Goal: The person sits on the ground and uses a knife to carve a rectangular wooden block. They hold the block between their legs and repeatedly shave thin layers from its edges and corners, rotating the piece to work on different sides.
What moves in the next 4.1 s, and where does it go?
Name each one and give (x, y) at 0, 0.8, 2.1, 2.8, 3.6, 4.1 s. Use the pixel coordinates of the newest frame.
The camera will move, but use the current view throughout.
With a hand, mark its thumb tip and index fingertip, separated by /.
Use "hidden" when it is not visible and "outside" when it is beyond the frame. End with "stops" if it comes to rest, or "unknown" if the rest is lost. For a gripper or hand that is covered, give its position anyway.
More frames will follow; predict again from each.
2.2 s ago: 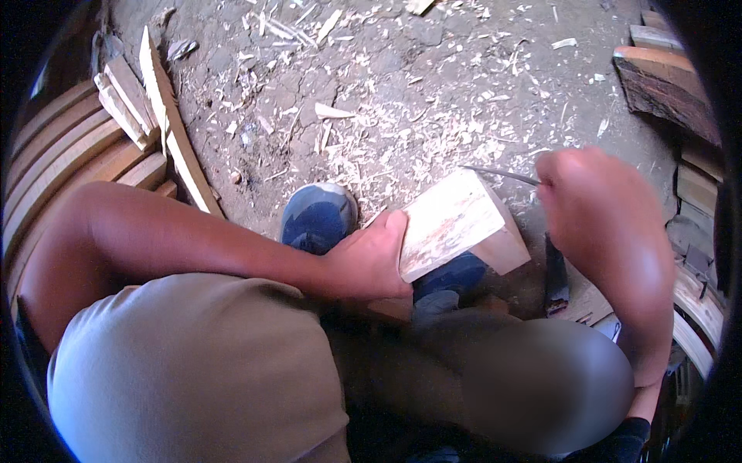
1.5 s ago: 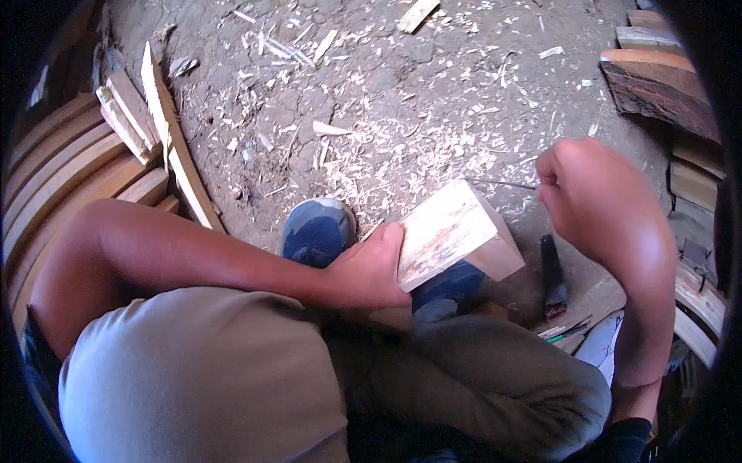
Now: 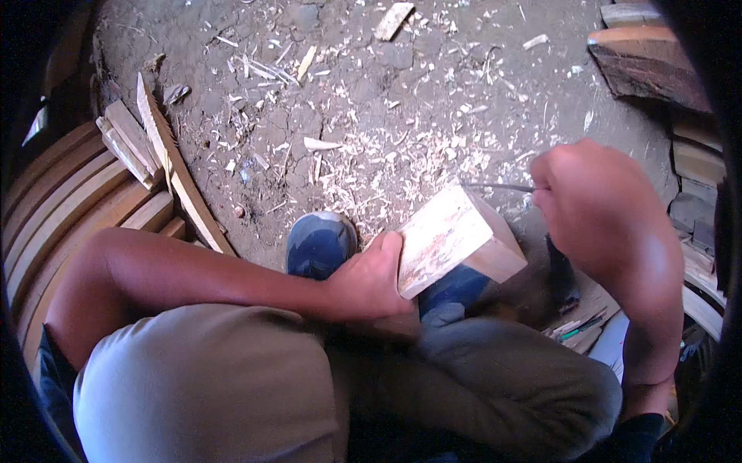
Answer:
pale wooden block assembly: (450, 245) (445, 249) (439, 247) (427, 243) (426, 244) (419, 243)
curved carving knife: (516, 188) (508, 186) (510, 184) (494, 179) (543, 196) (534, 201)
left hand: (408, 301)/(392, 252) (408, 303)/(392, 253) (403, 300)/(388, 252) (399, 300)/(384, 248) (395, 300)/(382, 248) (390, 301)/(377, 252)
right hand: (555, 188)/(558, 182) (552, 227)/(541, 182) (556, 229)/(541, 173) (528, 201)/(525, 183) (570, 225)/(574, 209) (551, 213)/(555, 214)

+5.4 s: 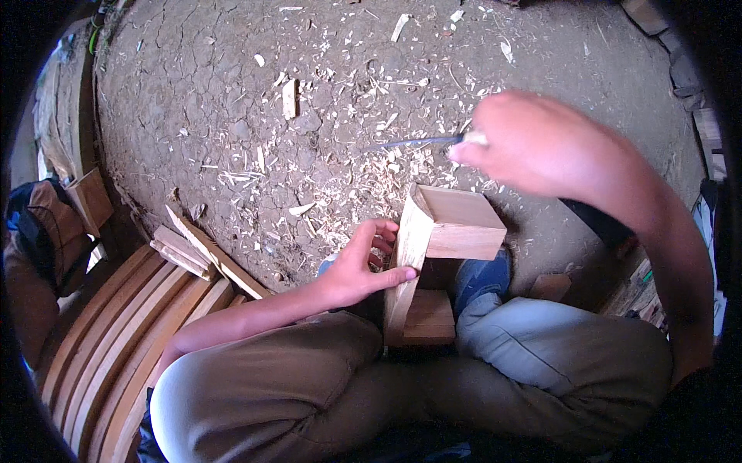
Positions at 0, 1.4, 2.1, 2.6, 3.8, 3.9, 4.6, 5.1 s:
pale wooden block assembly: (417, 257) (456, 274) (449, 263) (435, 247) (445, 244) stops
curved carving knife: (434, 141) (490, 164) (464, 90) (432, 78) (506, 152) (498, 149) (486, 94) (496, 147)
left hand: (412, 275)/(393, 228) (444, 312)/(423, 245) (450, 292)/(440, 228) (441, 267)/(427, 216) (446, 267)/(426, 227) (446, 270)/(423, 226) stops
right hand: (469, 155)/(499, 149) (512, 259)/(511, 217) (454, 177)/(497, 173) (445, 160)/(475, 142) (545, 180)/(548, 165) (544, 177)/(548, 159) (532, 133)/(548, 125) (542, 162)/(547, 150)

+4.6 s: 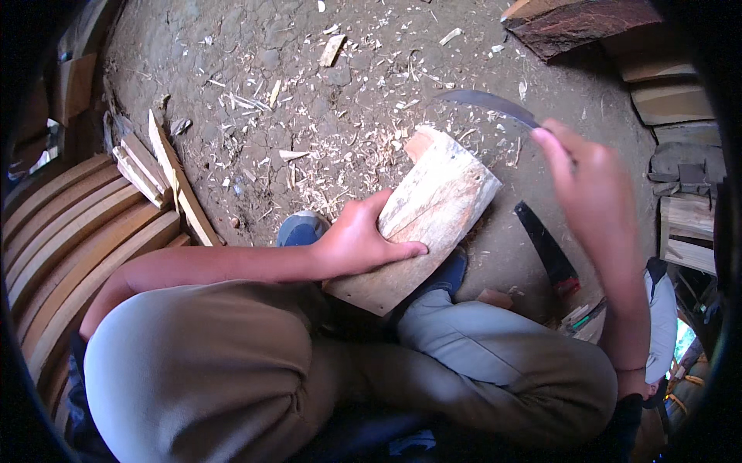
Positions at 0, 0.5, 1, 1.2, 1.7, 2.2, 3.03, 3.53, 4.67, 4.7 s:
curved carving knife: (510, 109) (503, 150) (502, 135) (506, 145) (504, 128) (509, 149) (507, 113) (504, 150) (499, 141) (498, 139)
right hand: (538, 146)/(547, 147) (538, 169)/(541, 165) (537, 148)/(541, 153) (540, 159)/(544, 163) (537, 146)/(543, 150) (546, 173)/(551, 168) (540, 153)/(546, 144) (540, 167)/(541, 164) (538, 153)/(539, 158) (536, 151)/(539, 154)

